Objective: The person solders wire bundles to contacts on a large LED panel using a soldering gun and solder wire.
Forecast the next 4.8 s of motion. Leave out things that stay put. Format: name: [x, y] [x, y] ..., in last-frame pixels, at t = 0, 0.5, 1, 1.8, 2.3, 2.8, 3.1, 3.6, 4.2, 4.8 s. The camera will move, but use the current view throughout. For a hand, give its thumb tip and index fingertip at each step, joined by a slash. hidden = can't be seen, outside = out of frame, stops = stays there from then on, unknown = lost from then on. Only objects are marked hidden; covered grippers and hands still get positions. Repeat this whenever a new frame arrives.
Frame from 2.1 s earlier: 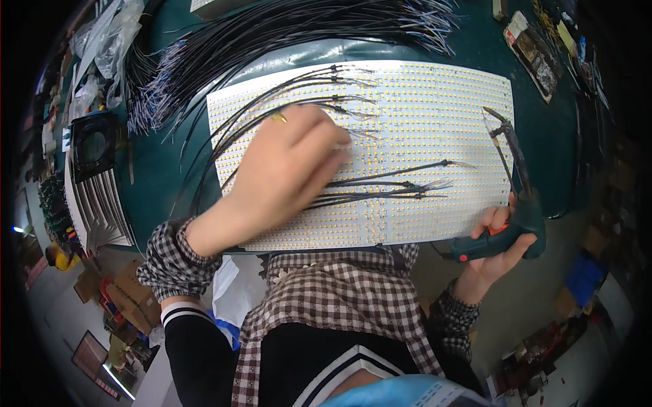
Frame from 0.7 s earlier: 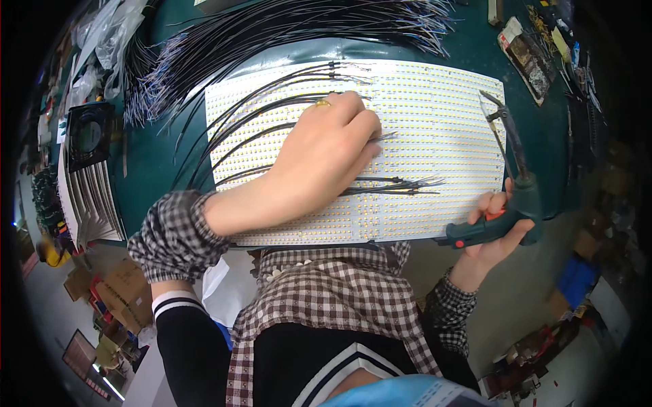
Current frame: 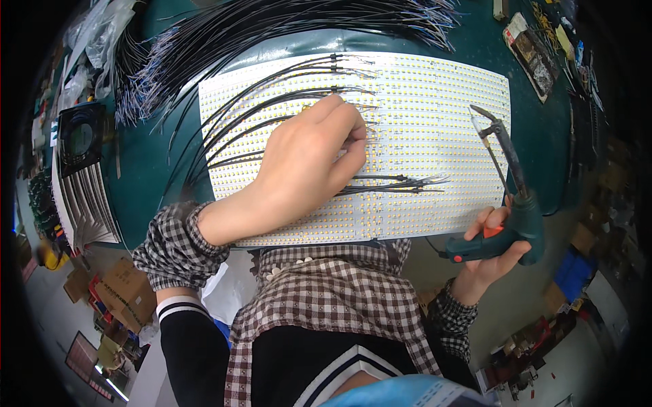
green soldering gun: [523, 209] [499, 218] [473, 223] [461, 222] [464, 223] [473, 222] [461, 222] [476, 220] [472, 222] [461, 223]
right hand: [529, 253]/[506, 190] [499, 272]/[482, 214] [466, 272]/[450, 240] [441, 271]/[446, 231] [448, 272]/[445, 241] [462, 273]/[448, 235] [452, 271]/[441, 240] [467, 272]/[452, 233] [461, 273]/[446, 238] [444, 272]/[443, 243]

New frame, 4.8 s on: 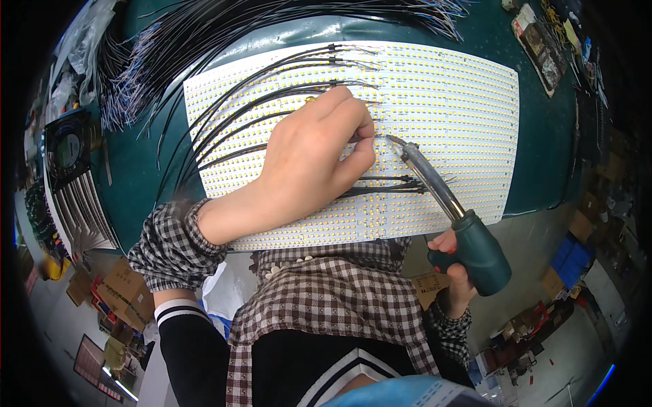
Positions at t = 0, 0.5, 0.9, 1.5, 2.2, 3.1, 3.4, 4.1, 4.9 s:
green soldering gun: [466, 222] [462, 221] [479, 219] [525, 181] [521, 179] [530, 193] [529, 196] [510, 223] [471, 233]
black two-core wire: [257, 147] [258, 147] [263, 142] [270, 144] [260, 132] stops
black two-core wire: hidden hidden hidden hidden hidden [355, 164] [255, 177] [257, 174] [258, 171]
left hand: [363, 144]/[360, 136] [363, 144]/[360, 137] [366, 137]/[365, 131] [380, 158]/[375, 142] [363, 182]/[353, 171] [346, 170]/[348, 158] [363, 167]/[361, 159] [362, 156]/[360, 149] [357, 159]/[360, 152]
right hand: [448, 273]/[446, 241] [440, 273]/[451, 221] [465, 273]/[452, 238] [520, 252]/[496, 226] [534, 217]/[514, 173] [537, 232]/[512, 175] [537, 234]/[512, 175] [506, 273]/[494, 209] [463, 282]/[449, 245]

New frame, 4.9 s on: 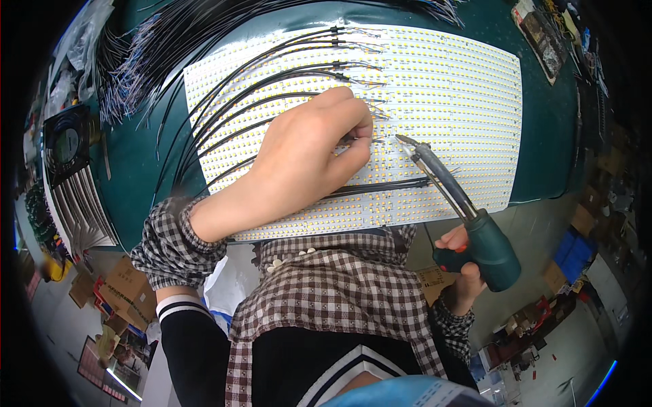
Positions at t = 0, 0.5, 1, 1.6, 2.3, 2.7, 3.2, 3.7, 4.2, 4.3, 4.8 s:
green soldering gun: [479, 221] [470, 220] [468, 220] [475, 223] [485, 221] [482, 221] [475, 223] [469, 223] [467, 223] [474, 224] [494, 216]
right hand: [472, 272]/[455, 234] [451, 273]/[456, 220] [447, 272]/[459, 216] [454, 276]/[454, 229] [474, 273]/[461, 220] [472, 273]/[460, 222] [457, 276]/[453, 234] [452, 274]/[455, 221] [448, 272]/[454, 224] [454, 275]/[453, 229] [484, 269]/[464, 231]

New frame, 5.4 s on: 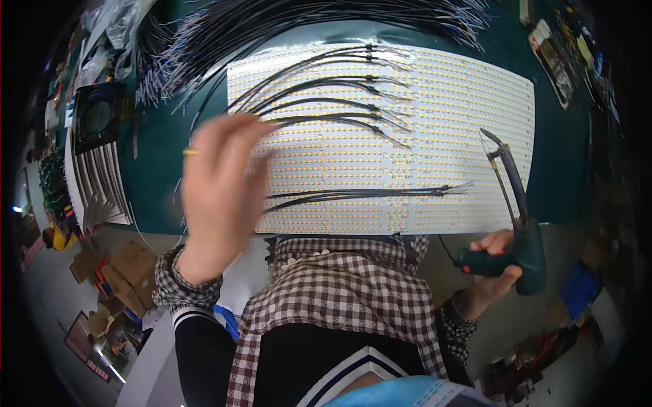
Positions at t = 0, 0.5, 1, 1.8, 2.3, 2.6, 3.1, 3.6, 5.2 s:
green soldering gun: [526, 229] [531, 203] [533, 216] [525, 234] [513, 238] [491, 249] [476, 247] stops
black two-core wire: [321, 192] [324, 178] [328, 164] [275, 170] [281, 164] [282, 162] stops
left hand: [277, 163]/[280, 141] [372, 196]/[368, 186] [311, 178]/[319, 163] [377, 163]/[375, 156] stops
right hand: [516, 276]/[510, 221] [517, 293]/[508, 264] [528, 265]/[511, 216] [517, 285]/[512, 219] [501, 289]/[498, 228] [480, 298]/[466, 257] [456, 292]/[455, 260] [454, 291]/[453, 261] [452, 290]/[454, 254]

